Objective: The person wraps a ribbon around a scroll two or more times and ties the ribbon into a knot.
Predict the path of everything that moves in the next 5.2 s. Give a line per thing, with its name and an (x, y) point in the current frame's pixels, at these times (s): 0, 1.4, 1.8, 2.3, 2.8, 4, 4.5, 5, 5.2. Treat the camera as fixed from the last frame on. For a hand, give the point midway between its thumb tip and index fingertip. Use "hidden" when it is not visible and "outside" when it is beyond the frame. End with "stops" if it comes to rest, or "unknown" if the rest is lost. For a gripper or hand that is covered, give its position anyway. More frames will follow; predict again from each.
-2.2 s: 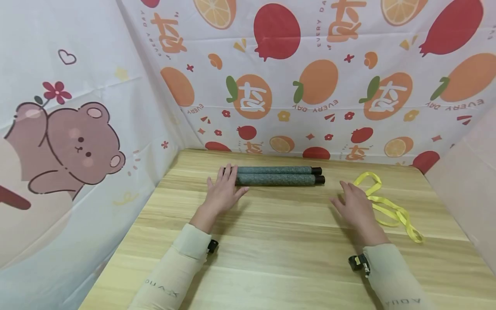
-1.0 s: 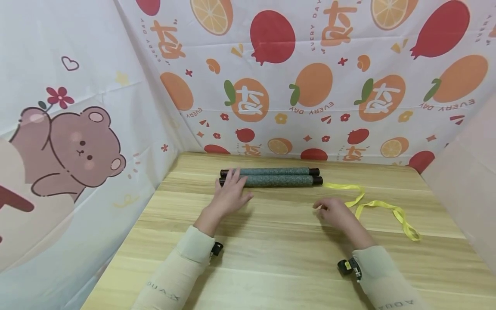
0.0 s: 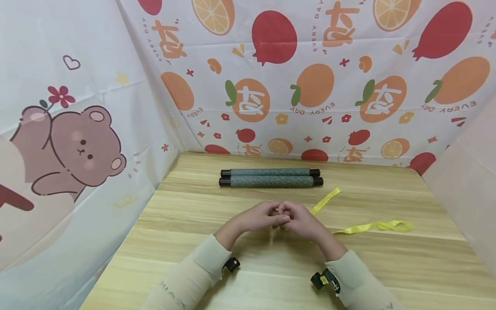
yellow ribbon: (341, 231) (292, 209) (281, 206) (286, 204) (285, 206) stops
left hand: (275, 218) (212, 196) (186, 196) (170, 190) (163, 189) (169, 196) (166, 189) (197, 199) (214, 203)
right hand: (266, 219) (312, 225) (338, 225) (366, 225) (384, 228) (409, 222) (396, 212) (355, 217) (343, 217)

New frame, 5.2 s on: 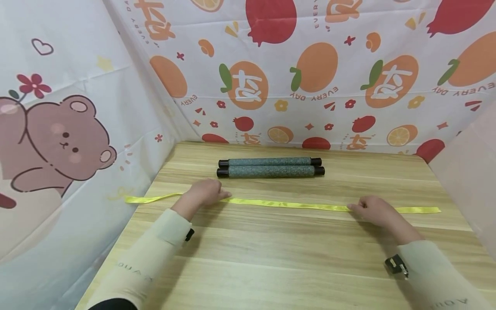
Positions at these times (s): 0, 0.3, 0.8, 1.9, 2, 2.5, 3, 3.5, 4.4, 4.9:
yellow ribbon: (283, 204) (283, 203) (280, 202) (276, 200) (277, 200) (275, 198) (273, 196) (273, 196) (271, 192) (270, 192)
right hand: (345, 210) (343, 212) (342, 213) (343, 212) (344, 213) (346, 201) (298, 169) (275, 169) stops

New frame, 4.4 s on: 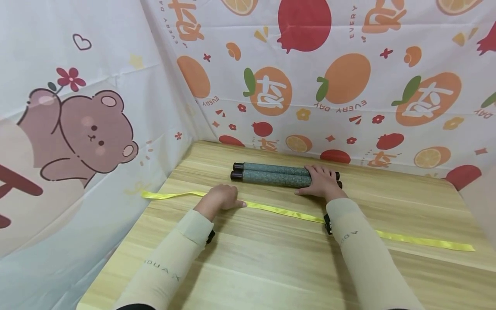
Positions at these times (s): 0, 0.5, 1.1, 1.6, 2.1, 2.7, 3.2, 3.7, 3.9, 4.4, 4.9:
green rolled scroll with dark ends: (286, 176) (287, 175) (288, 176) (300, 176) (307, 170) (287, 174) (279, 187) (280, 194) (283, 197) (293, 207) (296, 215)
yellow ribbon: (296, 214) (295, 214) (296, 213) (298, 215) (323, 224) stops
left hand: (227, 203) (227, 203) (227, 203) (226, 201) (236, 191) (271, 161) (259, 153) (265, 164) (268, 167) (281, 169) (290, 174)
right hand: (288, 178) (288, 177) (289, 179) (299, 179) (306, 180) (284, 189) (274, 203) (273, 216) (275, 217) (275, 222) (274, 225)

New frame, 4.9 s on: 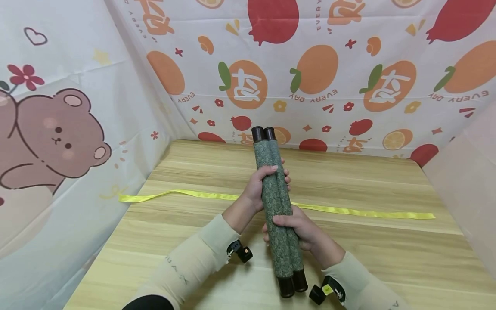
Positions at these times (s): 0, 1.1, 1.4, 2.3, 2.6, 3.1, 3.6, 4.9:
green rolled scroll with dark ends: (277, 203) (282, 206) (282, 207) (282, 210) (282, 212) stops
left hand: (269, 165) (275, 182) (271, 186) (270, 190) (269, 191) (269, 193) (267, 195) (242, 196)
right hand: (257, 215) (260, 211) (261, 209) (273, 206) (273, 207) (274, 210) (273, 210) (295, 203)

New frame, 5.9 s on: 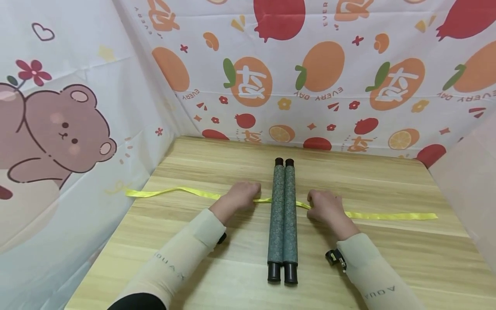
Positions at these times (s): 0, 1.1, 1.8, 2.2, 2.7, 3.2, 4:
yellow ribbon: (268, 201) (271, 204) (277, 205) (284, 205) (287, 206) (288, 209) (309, 191)
left hand: (241, 201) (238, 175) (245, 162) (262, 164) (265, 162) (288, 170) (286, 169)
right hand: (299, 209) (304, 192) (317, 177) (310, 171) (303, 166) (296, 161) (293, 165)

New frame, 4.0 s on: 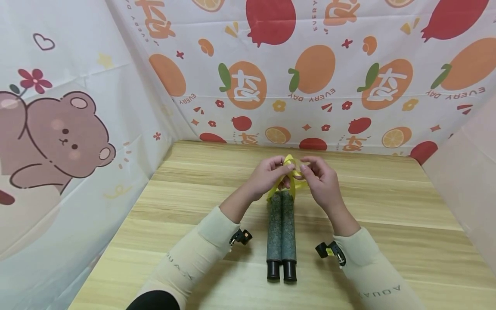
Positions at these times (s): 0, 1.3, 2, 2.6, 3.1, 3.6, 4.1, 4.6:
yellow ribbon: (288, 177) (284, 175) (284, 173) (283, 175) (281, 189) (281, 194) stops
left hand: (282, 169) (270, 164) (252, 161) (234, 155) (214, 159) (204, 168) (199, 170) (196, 172)
right hand: (288, 164) (280, 181) (301, 178) (317, 174) (326, 181) (335, 186) (344, 187) (349, 189)

